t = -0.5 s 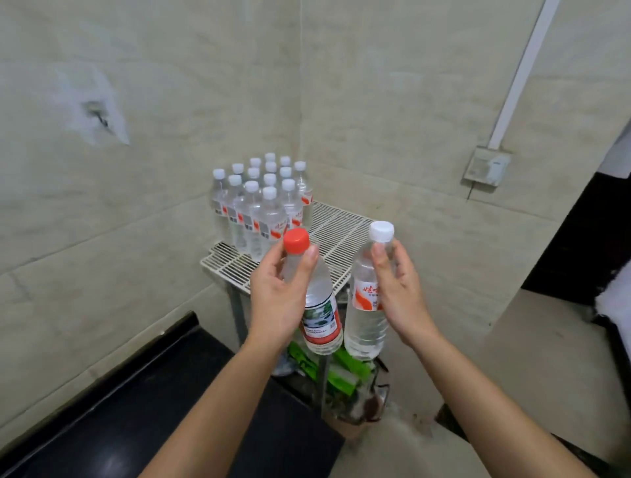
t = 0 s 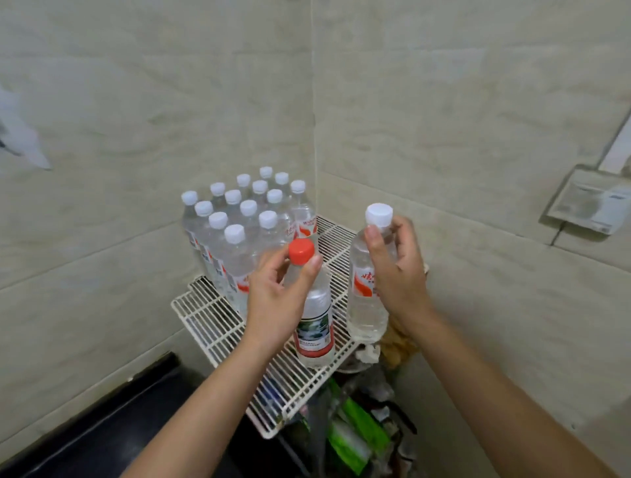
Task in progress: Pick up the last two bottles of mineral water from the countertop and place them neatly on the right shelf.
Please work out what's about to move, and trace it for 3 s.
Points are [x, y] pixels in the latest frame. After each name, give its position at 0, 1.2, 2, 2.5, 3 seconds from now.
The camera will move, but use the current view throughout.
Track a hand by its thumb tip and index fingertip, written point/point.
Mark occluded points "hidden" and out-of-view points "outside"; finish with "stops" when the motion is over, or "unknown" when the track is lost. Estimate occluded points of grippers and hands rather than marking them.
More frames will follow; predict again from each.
red-capped water bottle: [312, 307] [340, 251] [316, 240] [311, 243] [311, 243]
white-capped water bottle: [370, 278] [367, 238] [345, 230] [333, 232] [333, 231]
left hand: [322, 254]/[318, 240] [328, 217]/[314, 202] [307, 209]/[296, 196] [307, 212]/[290, 201] [301, 214]/[286, 191]
right hand: [371, 225]/[371, 218] [349, 207]/[339, 207] [331, 204]/[316, 187] [321, 207]/[307, 190] [322, 207]/[310, 187]

